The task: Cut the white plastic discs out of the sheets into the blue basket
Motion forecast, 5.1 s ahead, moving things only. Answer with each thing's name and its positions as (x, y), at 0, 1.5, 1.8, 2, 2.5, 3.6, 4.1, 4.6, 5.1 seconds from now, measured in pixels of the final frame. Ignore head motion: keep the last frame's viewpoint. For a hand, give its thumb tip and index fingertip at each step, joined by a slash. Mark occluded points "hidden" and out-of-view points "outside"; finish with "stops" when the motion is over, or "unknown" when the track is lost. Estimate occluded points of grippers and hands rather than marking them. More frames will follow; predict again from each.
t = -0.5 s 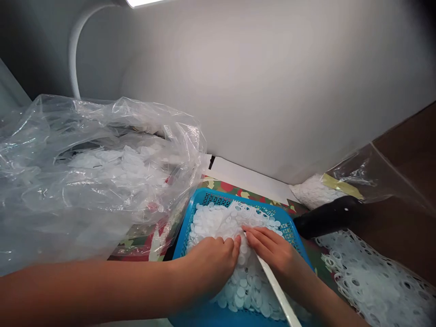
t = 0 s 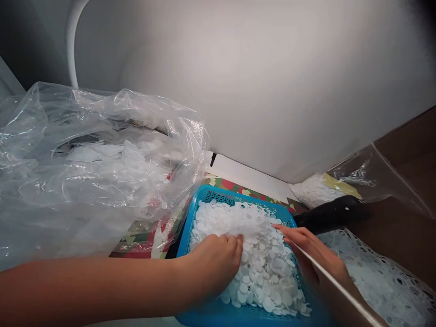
white craft knife: (330, 279) (309, 238) (327, 224) (379, 220) (328, 272) (296, 222) (310, 256) (298, 266) (300, 261)
left hand: (227, 261)/(243, 238) (222, 260)/(241, 241) (222, 261)/(245, 237) (222, 260)/(241, 238) (224, 259)/(243, 238) (221, 263)/(252, 243) stops
right hand: (292, 243)/(276, 230) (270, 231)/(255, 225) (291, 220)/(275, 223) (341, 215)/(319, 216) (280, 256)/(264, 247) (272, 229)/(272, 241) (274, 245)/(262, 240) (266, 250)/(253, 242) (267, 248)/(255, 241)

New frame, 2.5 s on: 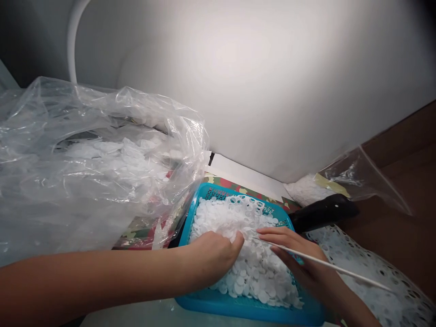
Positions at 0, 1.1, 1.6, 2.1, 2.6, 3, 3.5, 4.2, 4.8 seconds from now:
white craft knife: (319, 262) (291, 218) (303, 248) (292, 258) (294, 254) (276, 271) (318, 274) (319, 228) (317, 235)
left hand: (222, 254)/(241, 234) (220, 258)/(249, 238) (221, 256)/(249, 238) (221, 258)/(248, 237) (222, 257)/(248, 238) (223, 259)/(244, 242) (222, 258)/(246, 239) stops
right hand: (275, 250)/(261, 241) (268, 225)/(269, 236) (270, 239)/(259, 235) (263, 244)/(251, 237) (264, 243)/(252, 236) (257, 245)/(246, 238) (275, 237)/(260, 222) (287, 227)/(273, 225) (280, 236)/(265, 230)

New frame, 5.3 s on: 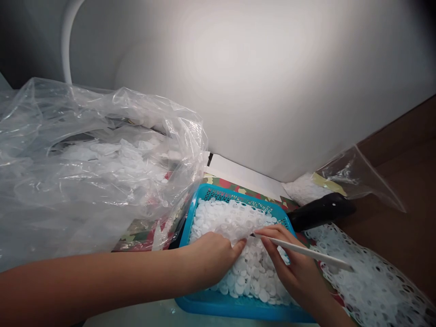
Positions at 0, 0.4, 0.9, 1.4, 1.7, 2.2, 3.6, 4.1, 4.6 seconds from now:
white craft knife: (300, 250) (301, 247) (353, 232) (332, 266) (291, 254) (286, 257) (269, 290) (315, 267) (289, 287)
left hand: (224, 258)/(245, 241) (223, 259)/(245, 241) (222, 258)/(246, 240) (224, 257)/(247, 241) (225, 259)/(243, 246) (223, 258)/(240, 247) (224, 262)/(231, 258) (221, 259)/(245, 242) (225, 259)/(236, 252)
right hand: (266, 241)/(254, 234) (267, 241)/(255, 233) (311, 228)/(297, 228) (282, 252)/(267, 244) (260, 249)/(246, 242) (254, 246)/(240, 241) (250, 252)/(236, 245) (269, 230)/(256, 219) (254, 250)/(239, 241)

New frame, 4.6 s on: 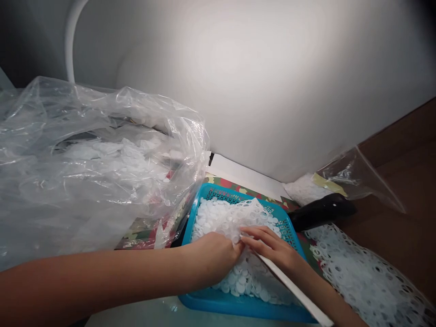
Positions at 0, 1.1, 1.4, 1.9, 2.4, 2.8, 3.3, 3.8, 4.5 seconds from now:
white craft knife: (290, 285) (295, 276) (296, 250) (367, 238) (298, 247) (283, 244) (270, 277) (272, 292) (262, 290)
left hand: (226, 258)/(237, 251) (226, 259)/(240, 246) (225, 258)/(245, 241) (221, 259)/(247, 242) (226, 260)/(247, 244) (225, 261)/(243, 249) (224, 260)/(235, 256) stops
right hand: (255, 249)/(240, 240) (253, 245)/(238, 236) (257, 235)/(243, 229) (315, 232)/(300, 225) (264, 245)/(249, 236) (256, 244)/(244, 238) (252, 251)/(239, 244) (253, 253)/(239, 243) (251, 255)/(237, 245)

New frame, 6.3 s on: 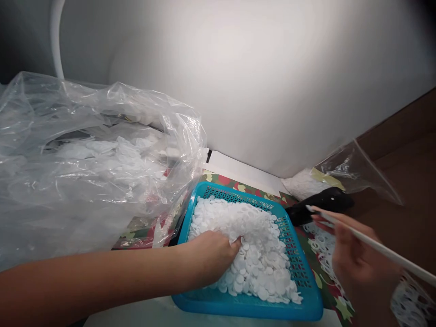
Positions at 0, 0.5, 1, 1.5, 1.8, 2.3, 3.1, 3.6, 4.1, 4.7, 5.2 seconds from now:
white craft knife: (371, 243) (291, 232) (293, 203) (277, 202) (294, 208) (284, 237) (261, 241) (249, 250) (274, 229) (272, 219) (253, 254)
white perforated plastic sheet: (244, 225) (247, 226) (244, 211) (241, 211) (242, 212) (243, 209) stops
left hand: (219, 255)/(241, 240) (219, 259)/(249, 250) (216, 233)/(223, 235) (236, 272)/(252, 261) (242, 274)/(241, 247) (235, 264)/(243, 245) (227, 256)/(233, 244) (226, 259)/(232, 245) (228, 262)/(233, 245) (235, 269)/(234, 246) (240, 274)/(233, 247)
right hand: (331, 227)/(317, 212) (267, 236)/(255, 233) (265, 205)/(254, 203) (261, 204)/(252, 203) (265, 213)/(255, 211) (253, 232)/(239, 226) (245, 232)/(231, 231) (236, 238)/(228, 236) (236, 222)/(227, 227) (240, 226)/(226, 227) (238, 237)/(227, 236)

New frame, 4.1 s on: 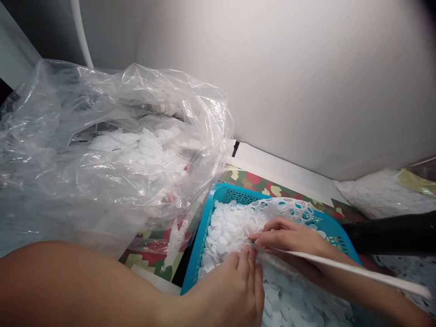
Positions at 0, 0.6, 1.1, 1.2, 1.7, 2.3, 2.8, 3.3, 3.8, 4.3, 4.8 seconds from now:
white craft knife: (334, 264) (335, 253) (295, 296) (287, 297) (306, 293) (300, 296) (300, 298) (327, 296) (320, 297) (309, 298) (299, 304)
left hand: (254, 290)/(262, 266) (264, 303)/(263, 268) (270, 313)/(261, 269) outside/(261, 270) outside/(264, 269) outside/(263, 269) (255, 299)/(264, 274) (261, 302)/(264, 276) (259, 302)/(263, 278) (261, 301)/(262, 276) (263, 310)/(262, 277)
right hand: (268, 238)/(254, 241) (275, 247)/(254, 245) (270, 261)/(255, 256) (270, 266)/(256, 258) (272, 259)/(257, 258) (266, 253)/(255, 252) (271, 262)/(254, 261) (274, 264)/(259, 262) (275, 263)/(257, 261) (273, 266)/(256, 264) (270, 265)/(254, 262)

